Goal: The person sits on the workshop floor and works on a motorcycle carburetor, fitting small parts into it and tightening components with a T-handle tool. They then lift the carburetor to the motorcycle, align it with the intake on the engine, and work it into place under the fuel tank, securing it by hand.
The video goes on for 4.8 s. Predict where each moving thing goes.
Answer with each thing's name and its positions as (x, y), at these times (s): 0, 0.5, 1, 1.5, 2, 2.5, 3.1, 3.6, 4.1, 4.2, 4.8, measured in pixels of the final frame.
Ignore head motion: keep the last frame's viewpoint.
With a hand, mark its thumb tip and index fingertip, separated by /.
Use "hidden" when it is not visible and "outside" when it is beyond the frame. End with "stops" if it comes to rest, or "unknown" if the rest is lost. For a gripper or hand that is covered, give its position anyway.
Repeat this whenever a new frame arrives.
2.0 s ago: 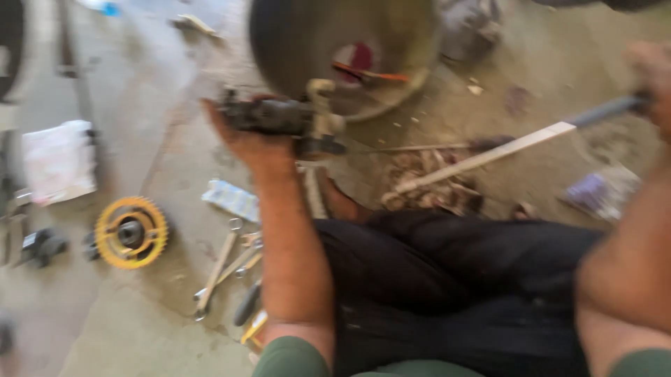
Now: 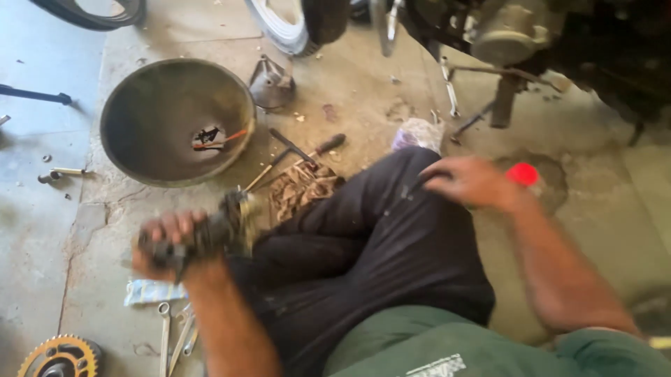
carburetor with intake flange: (204, 236) (261, 224) (373, 201) (511, 183) (320, 178) (244, 176) (214, 178) (216, 175) (217, 172) (227, 184) (219, 195)
green spray can with red cap: (522, 176) (522, 176) (522, 176) (522, 176) (522, 176) (522, 176) (522, 176) (522, 176) (522, 176) (522, 176) (581, 248)
rusty L-shaped metal bar: hidden hidden hidden hidden hidden hidden hidden (495, 297) (591, 288) (592, 300) (592, 300)
right hand: (432, 190)/(429, 179) (566, 177)/(576, 173) (449, 279)/(451, 275) (479, 280)/(489, 264) (422, 368)/(421, 339) outside/(439, 367) (463, 340)/(468, 328) (513, 304)/(516, 297) (533, 260)/(561, 252) (502, 238)/(551, 224) (552, 243)/(568, 243)

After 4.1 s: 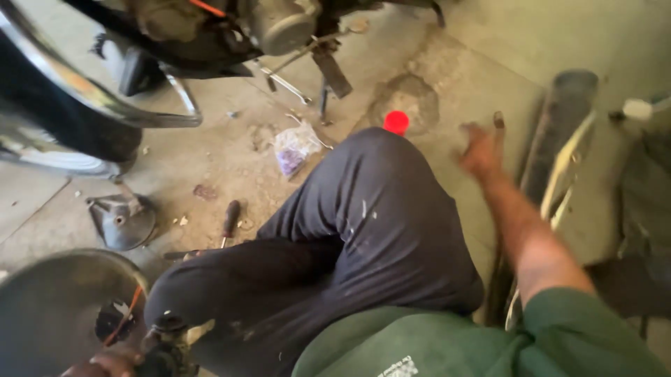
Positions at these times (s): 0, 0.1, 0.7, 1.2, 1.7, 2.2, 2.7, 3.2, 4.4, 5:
carburetor with intake flange: (168, 346) (184, 349) outside (265, 201) (282, 183) (286, 164) (267, 142) (242, 116) (212, 58) (256, 67)
green spray can with red cap: (396, 124) (396, 124) (467, 120) (490, 123) (475, 112) stops
black and orange electrical connector: (210, 7) (210, 7) (210, 7) (210, 7) (210, 7) (210, 7) (210, 7) (222, 10) (229, 10) (233, 17)
left hand: outside outside outside (172, 213)/(203, 196) (174, 215)/(221, 194) (231, 151)/(261, 129) (284, 141)/(271, 119) (264, 116)/(238, 95) (255, 57)/(203, 53) (266, 82)/(202, 53)
right hand: (452, 152)/(461, 130) (420, 159)/(437, 121) (451, 129)/(460, 120) (473, 133)/(512, 110) (342, 125)/(287, 144) (334, 147)/(290, 130) (317, 136)/(296, 79) (246, 18)/(234, 10) (231, 30)/(224, 6) (240, 39)/(223, 14)

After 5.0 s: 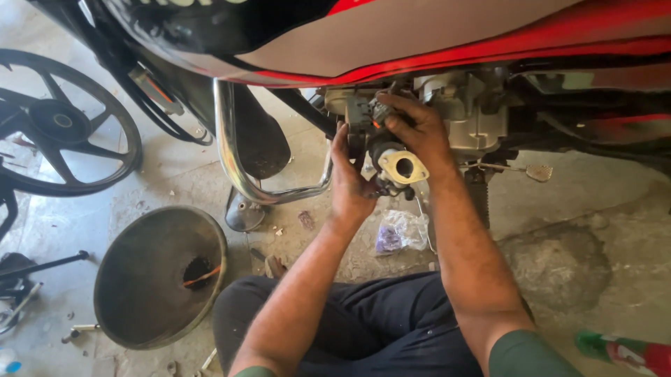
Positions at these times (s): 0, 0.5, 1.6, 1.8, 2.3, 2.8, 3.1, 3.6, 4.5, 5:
carburetor with intake flange: (386, 152) (386, 142) (378, 137) (380, 133) (370, 103) (379, 101) (379, 101) (374, 102) (364, 98) (364, 104)
black and orange electrical connector: (381, 113) (366, 105) (364, 107) (365, 104) hidden hidden hidden hidden hidden hidden
left hand: (387, 167)/(342, 126) (392, 162)/(331, 98) (374, 128)/(345, 87) (378, 129)/(345, 88) (390, 115)/(356, 80) (380, 139)/(373, 70) (375, 135)/(380, 66) (366, 129)/(377, 65) (361, 123)/(358, 75) (364, 128)/(355, 81)
right hand: (387, 120)/(384, 95) (386, 120)/(386, 101) (384, 117)/(383, 103) (389, 125)/(386, 100) (354, 137)/(392, 93) (366, 128)/(394, 92) (371, 121)/(395, 87) (366, 130)/(396, 86) (358, 129)/(372, 102) (355, 138)/(374, 101)

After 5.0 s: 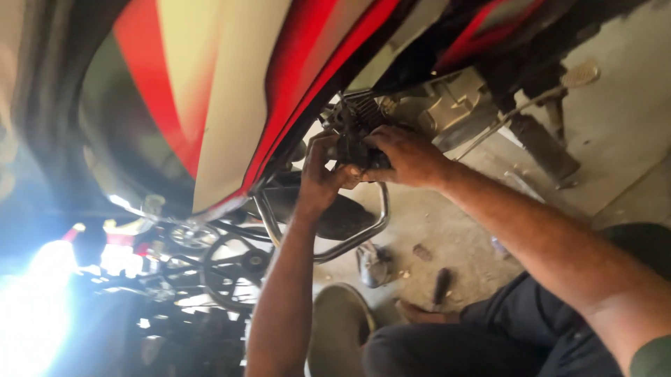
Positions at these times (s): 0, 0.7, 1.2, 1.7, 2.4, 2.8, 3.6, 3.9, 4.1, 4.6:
carburetor with intake flange: (354, 149) (355, 152) (353, 154) (357, 152) (358, 152) (360, 155) (363, 151) (376, 153) (366, 150) (369, 133)
left hand: (360, 170)/(337, 138) (368, 175)/(338, 140) (362, 175)/(337, 143) (329, 131)/(334, 131) (331, 122)/(338, 127) (333, 127)/(338, 131) (362, 142)/(341, 127) (329, 136)/(348, 132) (339, 134)/(365, 125) (370, 115)/(383, 96)
right hand: (365, 179)/(366, 138) (365, 183)/(364, 146) (361, 182)/(361, 151) (358, 181)/(364, 142) (352, 184)/(365, 145) (353, 186)/(366, 150) (365, 179)/(371, 143) (403, 131)/(373, 111) (394, 127)/(384, 108) (402, 142)/(383, 90)

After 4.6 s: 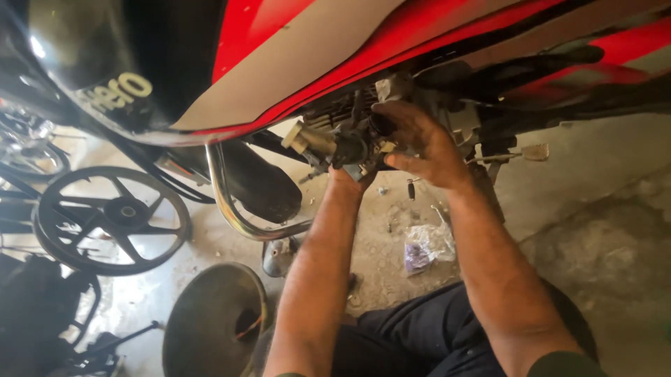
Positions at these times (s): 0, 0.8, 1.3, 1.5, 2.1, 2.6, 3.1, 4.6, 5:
carburetor with intake flange: (346, 145) (379, 121) (371, 122) (370, 121) (388, 132) (378, 141) (359, 119) (380, 149) (380, 148)
grey fuel hose with cream sleeve: hidden hidden hidden hidden hidden hidden (368, 114) (376, 125) (376, 125)
left hand: (345, 126)/(364, 112) (358, 134)/(379, 110) (375, 130)/(388, 120) (381, 132)/(394, 123) (348, 165)/(337, 154) (327, 105)/(329, 89) (353, 176)/(345, 154) (350, 95)/(344, 74) (358, 103)/(357, 86)
right hand: (385, 166)/(381, 109) (370, 161)/(397, 73) (368, 155)/(395, 86) (372, 142)/(409, 98) (389, 149)/(412, 99) (382, 155)/(413, 109) (364, 132)/(385, 114) (399, 151)/(417, 143) (398, 154)/(414, 150)

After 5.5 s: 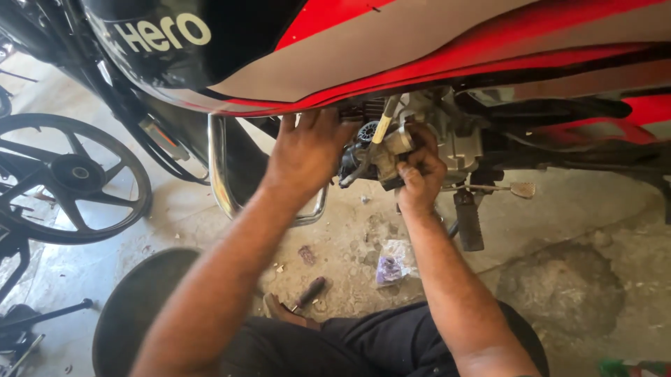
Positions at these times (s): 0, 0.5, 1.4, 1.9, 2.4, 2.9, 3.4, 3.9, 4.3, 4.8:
grey fuel hose with cream sleeve: (382, 129) (369, 124) (370, 114) stops
left hand: (344, 138)/(350, 124) (344, 138)/(347, 114) (369, 126)/(350, 113) (398, 180)/(352, 134) (387, 175)/(359, 129) (385, 172)/(351, 127) (376, 167)/(358, 129) (376, 169)/(359, 129) (376, 171)/(362, 132) (373, 171)/(357, 135)
right hand: (402, 165)/(408, 170) (406, 170)/(409, 170) (409, 166)/(412, 169) (408, 161)/(412, 165) (413, 126)/(420, 109) (400, 122)/(400, 114) (404, 123)/(404, 112) (400, 138)/(399, 128) (395, 125)/(391, 120) (391, 131)/(377, 128)

